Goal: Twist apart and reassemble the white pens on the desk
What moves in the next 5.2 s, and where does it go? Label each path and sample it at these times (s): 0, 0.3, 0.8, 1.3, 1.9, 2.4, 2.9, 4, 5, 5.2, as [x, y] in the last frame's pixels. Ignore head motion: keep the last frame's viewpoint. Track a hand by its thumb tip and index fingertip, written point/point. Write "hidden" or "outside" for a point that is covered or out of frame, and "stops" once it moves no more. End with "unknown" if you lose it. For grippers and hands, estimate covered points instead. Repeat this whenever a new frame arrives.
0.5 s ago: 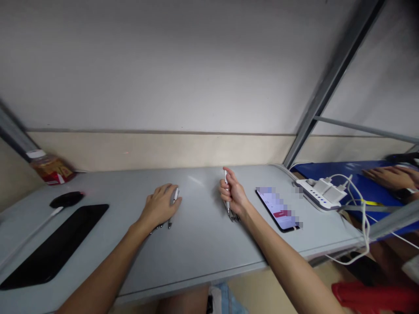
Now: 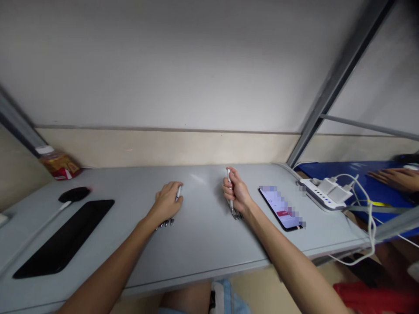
white pen with grey grip: [230, 190] [228, 187] [224, 196] [226, 202] stops
white pen with grey grip: [177, 203] [177, 203] [177, 203] [177, 204] [190, 194] [197, 190] [199, 192] [200, 188] [197, 194] [196, 196]
left hand: [179, 196]/[183, 187] [180, 195]/[183, 187] [180, 197]/[178, 194] [183, 197]/[175, 200] [190, 196]/[186, 200] [195, 194]/[196, 196] [195, 196]/[196, 197] [189, 189]/[187, 189] [195, 195]/[194, 201] [194, 196]/[192, 203]
right hand: [229, 172]/[229, 172] [229, 173]/[224, 169] [221, 185]/[220, 183] [227, 184]/[226, 179] [219, 195]/[218, 187] [210, 197]/[208, 180] [213, 187]/[216, 199] [217, 186]/[219, 197] [212, 190]/[214, 203] [211, 191]/[213, 206]

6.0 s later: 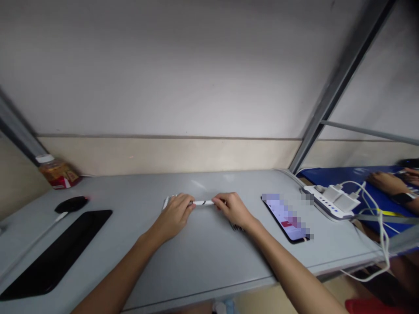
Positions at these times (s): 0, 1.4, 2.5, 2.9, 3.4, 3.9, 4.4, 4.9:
left hand: [194, 205]/[194, 208] [195, 205]/[194, 211] [193, 203]/[198, 201] [192, 203]/[196, 200] [194, 203]/[196, 204] [196, 207]/[196, 210] stops
right hand: [214, 201]/[213, 208] [215, 202]/[211, 206] [224, 198]/[219, 196] [224, 196]/[218, 193] [218, 200]/[211, 196] [212, 204]/[209, 202] [216, 206]/[215, 204] [217, 200]/[219, 210]

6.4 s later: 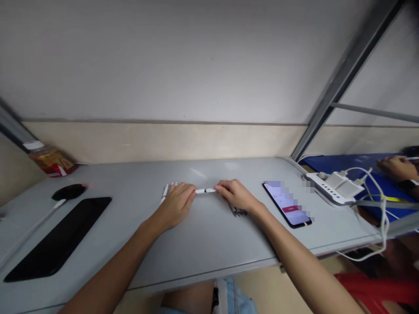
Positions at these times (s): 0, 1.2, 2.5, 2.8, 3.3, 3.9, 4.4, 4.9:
white pen with grey grip: [199, 191] [200, 191] [240, 180] [239, 180] [238, 182] [236, 182] [223, 187] [225, 200]
left hand: [196, 193]/[197, 198] [196, 193]/[197, 198] [192, 191]/[191, 189] [185, 188]/[185, 188] [180, 187]/[180, 186] [173, 186]/[171, 183] [179, 191]/[176, 186] [180, 193]/[178, 188]
right hand: [216, 187]/[220, 198] [215, 192]/[211, 191] [243, 162]/[240, 159] [241, 162]/[238, 156] [239, 164]/[236, 159] [236, 166]/[233, 163] [220, 180]/[217, 177] [215, 196]/[217, 185]

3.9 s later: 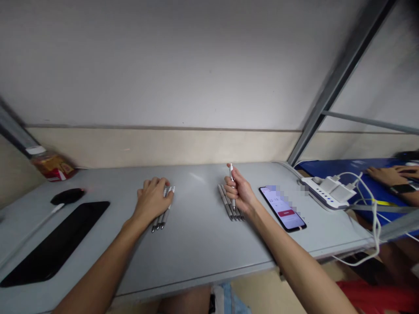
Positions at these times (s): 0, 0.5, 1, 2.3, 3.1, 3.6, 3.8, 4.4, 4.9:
white pen with grey grip: [232, 187] [220, 192] [222, 204] [225, 211] stops
white pen with grey grip: [168, 208] [172, 207] [173, 207] [197, 194] stops
left hand: [171, 191]/[169, 188] [177, 195]/[174, 190] [178, 197]/[176, 192] [193, 197]/[197, 197] [189, 195]/[190, 203] [193, 196]/[193, 202] stops
right hand: [232, 171]/[230, 168] [217, 184]/[214, 182] [212, 200]/[214, 190] [211, 193]/[210, 205] [210, 193]/[216, 208] [212, 193]/[211, 198] [211, 196]/[209, 190] [209, 198]/[208, 189] [211, 195]/[206, 197]

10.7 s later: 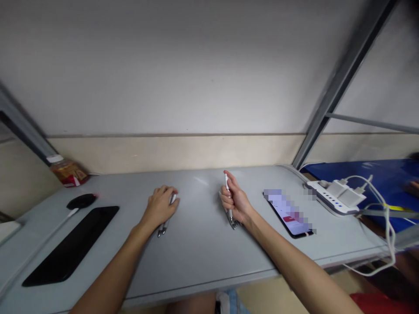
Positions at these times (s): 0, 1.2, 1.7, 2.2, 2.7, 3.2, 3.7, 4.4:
white pen with grey grip: [229, 197] [221, 211] [222, 217] [222, 217] [222, 217] [222, 217] [222, 217] hidden
white pen with grey grip: [168, 214] [168, 214] [174, 213] [176, 212] [191, 206] [194, 198] [194, 200] [192, 202]
left hand: [178, 198]/[177, 195] [179, 197]/[175, 195] [180, 199]/[174, 202] [183, 202]/[179, 205] [198, 202]/[202, 208] [194, 199]/[197, 200] [193, 199]/[194, 206] [188, 202]/[188, 210]
right hand: [229, 179]/[226, 176] [214, 205]/[212, 195] [223, 206]/[218, 198] [220, 201]/[216, 197] [209, 204]/[203, 194] [214, 192]/[216, 203] [212, 196]/[214, 211] [211, 205]/[213, 210]

